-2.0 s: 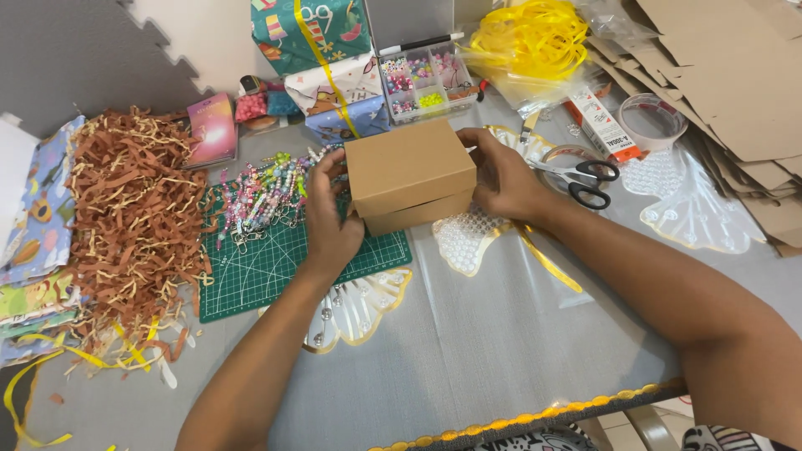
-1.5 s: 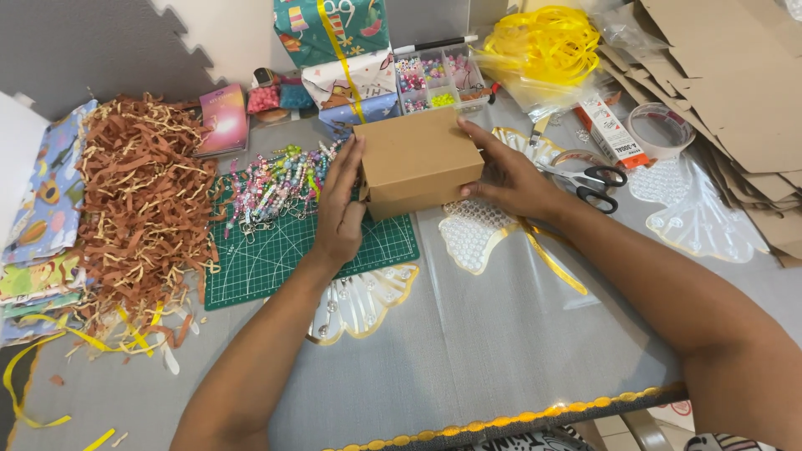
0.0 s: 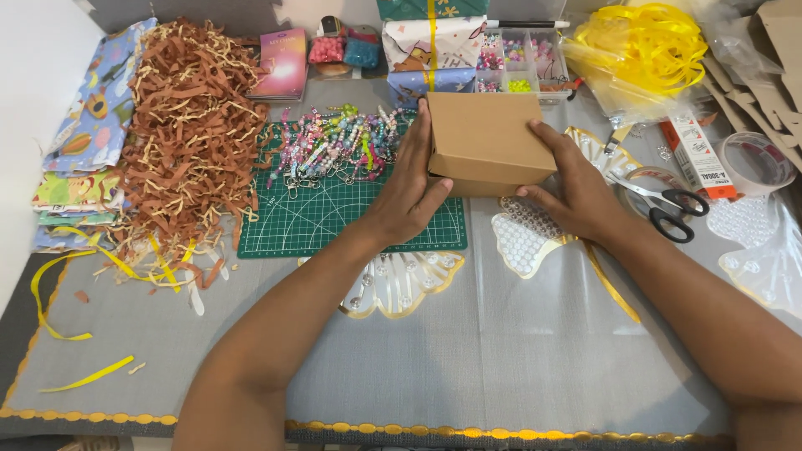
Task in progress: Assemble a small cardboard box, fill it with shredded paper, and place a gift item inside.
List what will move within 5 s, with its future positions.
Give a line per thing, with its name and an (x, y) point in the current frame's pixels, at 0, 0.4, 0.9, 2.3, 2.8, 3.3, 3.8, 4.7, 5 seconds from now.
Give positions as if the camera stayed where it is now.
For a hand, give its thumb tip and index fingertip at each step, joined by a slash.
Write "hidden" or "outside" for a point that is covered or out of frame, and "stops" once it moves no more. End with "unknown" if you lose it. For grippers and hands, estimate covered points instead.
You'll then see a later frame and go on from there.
brown cardboard box: (490, 143) (487, 144) (487, 138) (542, 139) (552, 111) stops
blue patterned wrapping paper sheet: (99, 98) (99, 98) (99, 98) (99, 98) (99, 98) (105, 92) (99, 85) outside (207, 39)
left hand: (447, 179)/(429, 108) (445, 177)/(412, 103) (438, 181)/(431, 112) (482, 212)/(475, 147) (393, 101)/(379, 51) (87, 152)/(83, 134) (94, 143)/(108, 150) outside outside
right hand: (518, 188)/(535, 117) (519, 186)/(525, 123) (516, 187)/(528, 123) (536, 177)/(552, 132) (541, 160)/(533, 128) (544, 165)/(542, 137) (525, 177)/(527, 147) (521, 180)/(517, 162) (511, 204)/(531, 167)

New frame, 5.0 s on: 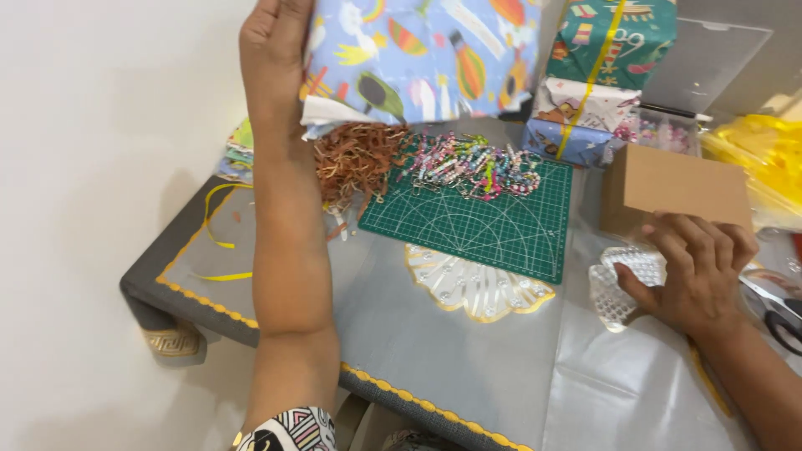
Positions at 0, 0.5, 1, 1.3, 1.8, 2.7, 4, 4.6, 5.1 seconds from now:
blue patterned wrapping paper sheet: (420, 60) (524, 157) (523, 203) (581, 269) (571, 268) (559, 327) (555, 336) (548, 338) (536, 232)
left hand: outside (472, 57)/(483, 64) (491, 81)/(497, 94) (504, 160)/(523, 166) (481, 188)/(494, 190) (522, 270)/(554, 251) (569, 264)/(573, 271) (570, 261)/(568, 268) (471, 96)/(476, 90)
right hand: (618, 261)/(652, 231) (621, 266)/(706, 219) (682, 240)/(674, 239) (697, 226)/(714, 226) (702, 220)/(723, 209) (601, 262)/(625, 252) (609, 263)/(616, 264) (628, 275)/(606, 271) (644, 350)/(623, 327)

